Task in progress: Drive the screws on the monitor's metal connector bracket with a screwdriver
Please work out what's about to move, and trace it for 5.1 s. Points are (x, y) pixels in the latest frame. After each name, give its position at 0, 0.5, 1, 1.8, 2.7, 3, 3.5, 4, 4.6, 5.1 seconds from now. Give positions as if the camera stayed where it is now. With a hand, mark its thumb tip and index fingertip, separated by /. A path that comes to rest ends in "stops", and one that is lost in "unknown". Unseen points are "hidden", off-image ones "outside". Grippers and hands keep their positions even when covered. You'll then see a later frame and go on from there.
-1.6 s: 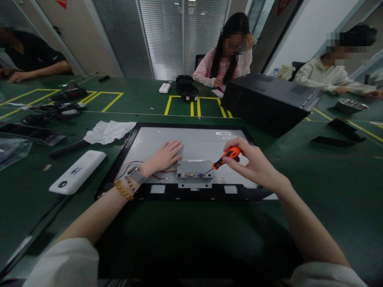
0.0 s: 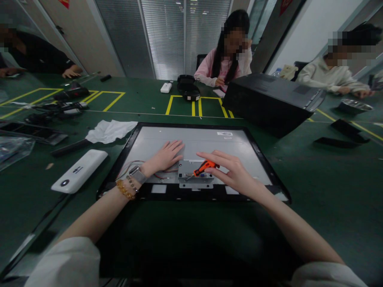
right hand: (206, 171)/(195, 154) (212, 163)/(199, 155) (208, 165)/(198, 155) (212, 160)/(200, 151) stops

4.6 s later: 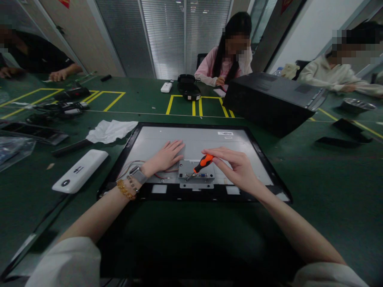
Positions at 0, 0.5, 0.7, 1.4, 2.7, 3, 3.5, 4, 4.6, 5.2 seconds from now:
orange and black screwdriver: (200, 166) (200, 167) (200, 167) (203, 168) (201, 163) (201, 164) (201, 163) (224, 154) (215, 157) (214, 159)
right hand: (214, 159)/(202, 152) (214, 160)/(201, 151) (212, 163)/(201, 155) (207, 167)/(203, 160) (211, 158)/(202, 149) (210, 160)/(202, 152) (207, 163)/(202, 148) (224, 148)/(222, 131) (215, 153)/(211, 141) (215, 156)/(210, 145)

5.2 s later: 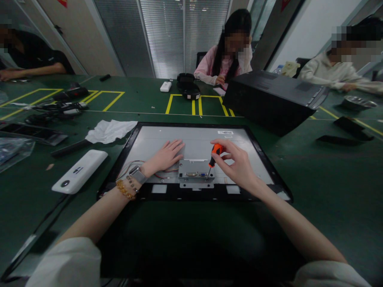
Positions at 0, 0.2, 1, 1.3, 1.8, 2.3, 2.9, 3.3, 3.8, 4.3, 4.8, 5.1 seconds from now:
orange and black screwdriver: (214, 159) (216, 162) (219, 164) (219, 162) (220, 162) (218, 166) (223, 167) (221, 165) stops
right hand: (215, 155)/(210, 145) (220, 161)/(211, 153) (226, 162)/(214, 156) (223, 158)/(213, 149) (223, 157)/(214, 151) (225, 163)/(212, 156) (217, 166)/(233, 163) (221, 160)/(221, 162) (218, 160)/(219, 160) (222, 162)/(220, 165) (225, 162)/(223, 159) (220, 160)/(218, 158)

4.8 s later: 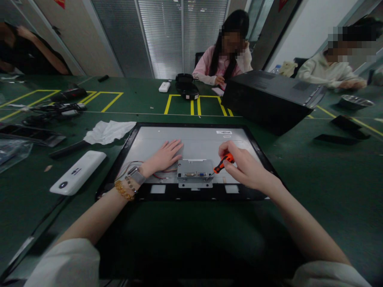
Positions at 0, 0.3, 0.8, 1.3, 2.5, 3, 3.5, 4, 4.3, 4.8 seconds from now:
right hand: (223, 162)/(221, 158) (217, 160)/(216, 158) (226, 164)/(220, 167) (215, 164)/(219, 163) (223, 168)/(218, 162) (215, 165)/(217, 162) (215, 164)/(216, 161) (217, 162)/(219, 163) (223, 167)/(217, 163) (218, 162)/(217, 160)

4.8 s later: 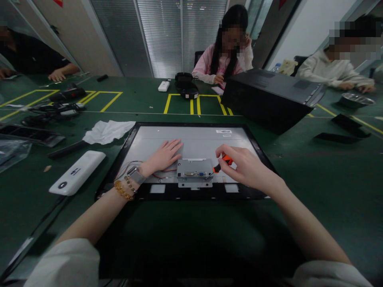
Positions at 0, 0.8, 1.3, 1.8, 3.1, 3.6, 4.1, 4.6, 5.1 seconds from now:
orange and black screwdriver: (220, 166) (219, 166) (219, 166) (220, 166) (219, 164) (213, 161) (201, 166) stops
right hand: (218, 161)/(216, 160) (221, 164)/(217, 161) (226, 167)/(220, 166) (217, 160)/(219, 161) (221, 164)/(218, 159) (215, 162)/(213, 152) (205, 169)/(200, 160) (204, 171)/(199, 162) (205, 169)/(196, 156)

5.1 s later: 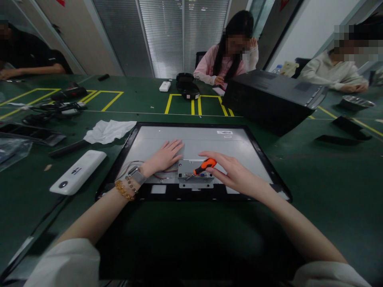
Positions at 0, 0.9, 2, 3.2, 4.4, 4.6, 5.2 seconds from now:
right hand: (207, 170)/(198, 156) (210, 169)/(197, 155) (208, 166)/(198, 155) (212, 163)/(199, 151) (211, 164)/(201, 154) (212, 162)/(201, 151) (207, 168)/(214, 165)

